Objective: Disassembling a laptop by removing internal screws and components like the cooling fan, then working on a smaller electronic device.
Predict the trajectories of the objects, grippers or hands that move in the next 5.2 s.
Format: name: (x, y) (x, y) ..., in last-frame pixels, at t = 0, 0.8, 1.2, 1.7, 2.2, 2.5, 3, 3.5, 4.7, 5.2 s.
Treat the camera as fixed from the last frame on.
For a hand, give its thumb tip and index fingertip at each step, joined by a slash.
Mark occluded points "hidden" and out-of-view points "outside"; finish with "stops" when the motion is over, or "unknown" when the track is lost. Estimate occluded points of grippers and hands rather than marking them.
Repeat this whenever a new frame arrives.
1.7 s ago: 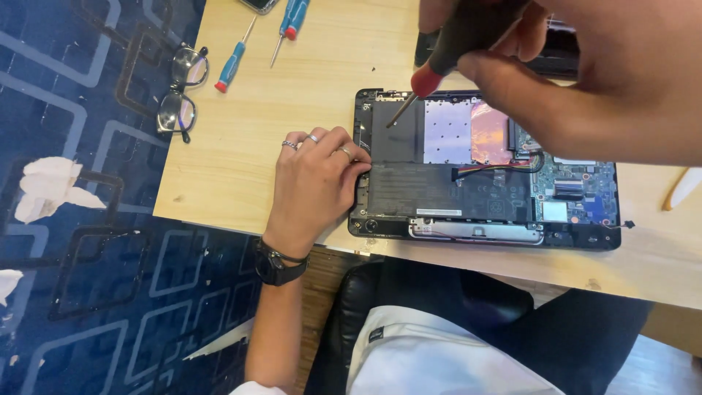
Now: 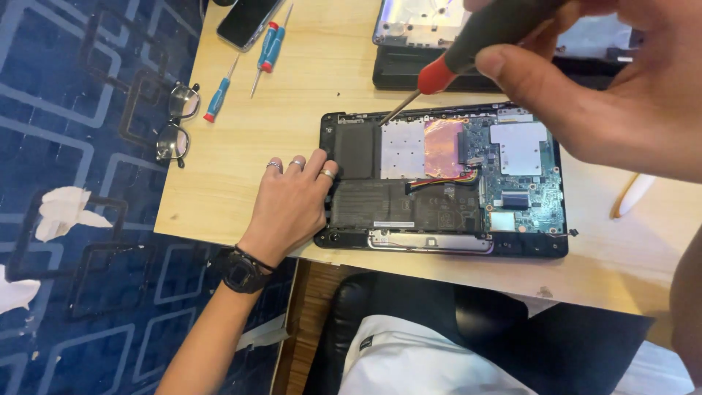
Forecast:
red and black screwdriver: (455, 60) (344, 127) (339, 128) (335, 127) (287, 120) (268, 135) (294, 144) (279, 153) (295, 119) (329, 102)
left hand: (315, 191)/(326, 169) (309, 173)/(321, 179) (312, 172)/(323, 176) (312, 171)/(322, 172) (324, 174)/(321, 167) (326, 175)/(318, 174) (339, 179)/(321, 177) (336, 177)/(317, 156) (281, 174)/(284, 162) (265, 169)/(264, 155)
right hand: (488, 54)/(496, 8) (352, 137)/(346, 91) (352, 131)/(342, 87) (351, 126)/(340, 84) (297, 122)/(273, 92) (243, 160)/(252, 119) (259, 154)/(292, 122) (248, 171)/(283, 139) (291, 100)/(308, 80) (349, 81)/(351, 65)

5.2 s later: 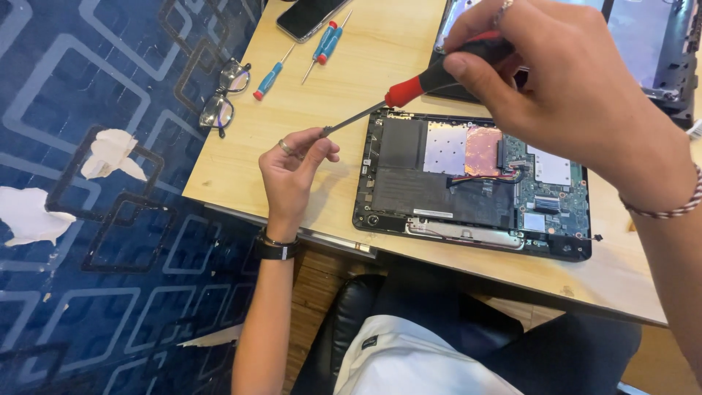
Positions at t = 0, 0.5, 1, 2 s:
red and black screwdriver: (430, 79) (461, 87) (490, 85) (519, 120)
left hand: (328, 143)/(327, 131) (346, 132)/(348, 125) (382, 120)/(383, 124) (355, 92)/(354, 104)
right hand: (455, 62)/(460, 48) (492, 77)/(492, 69) (517, 76)/(522, 77) (563, 92)/(537, 73)

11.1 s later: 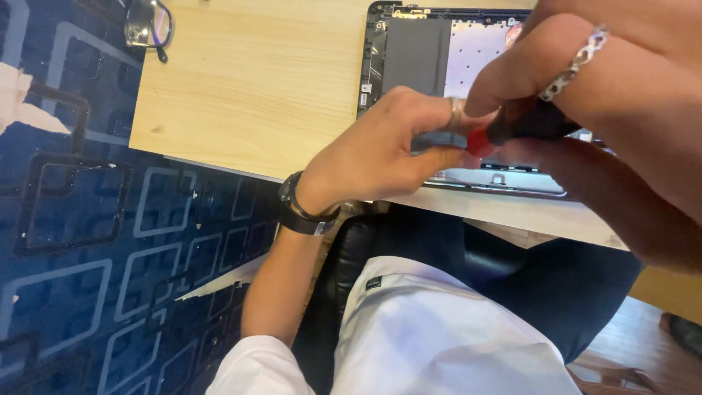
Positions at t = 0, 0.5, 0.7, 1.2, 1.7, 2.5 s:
red and black screwdriver: hidden hidden hidden (499, 135) (476, 160) (486, 155)
left hand: (492, 162)/(507, 151) (501, 182)/(484, 162) (478, 153)/(496, 150) (451, 153)/(471, 155) (472, 166)/(478, 171) (470, 180)/(483, 184)

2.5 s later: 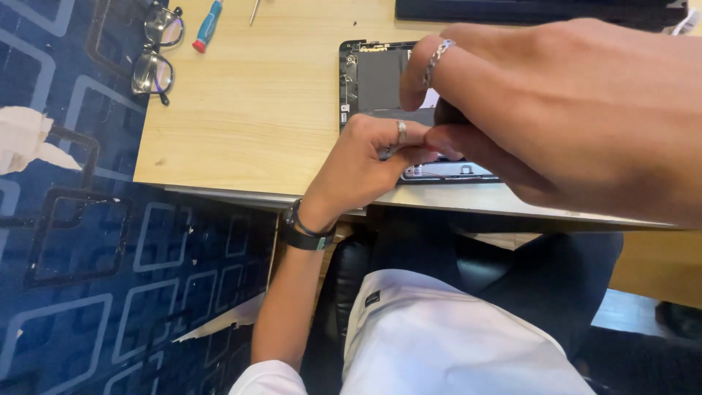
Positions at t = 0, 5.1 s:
red and black screwdriver: (444, 115) (645, 116)
left hand: (440, 152)/(450, 153) (540, 153)/(554, 145)
right hand: (440, 129)/(450, 100) (644, 106)/(654, 85)

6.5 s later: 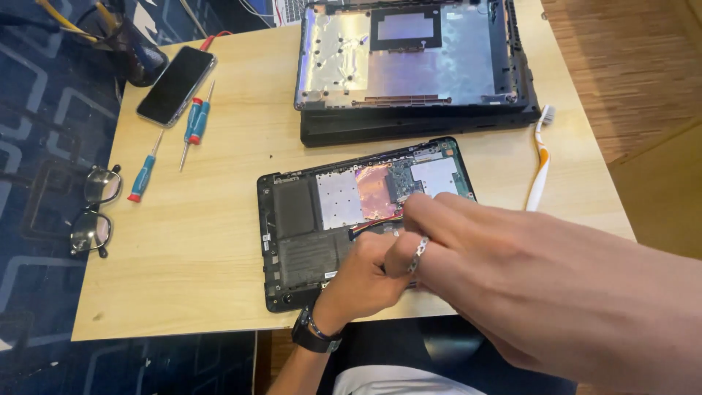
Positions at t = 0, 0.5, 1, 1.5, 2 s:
red and black screwdriver: hidden (462, 235) (467, 231) (472, 226) (477, 221)
left hand: (416, 262)/(402, 273) (451, 270)/(435, 265) (445, 255)/(434, 260) (441, 255)/(441, 269) (448, 262)/(449, 262)
right hand: (499, 290)/(415, 270) (497, 267)/(461, 267) (428, 272)/(484, 249) (425, 262)/(480, 238) (433, 268)/(464, 235)

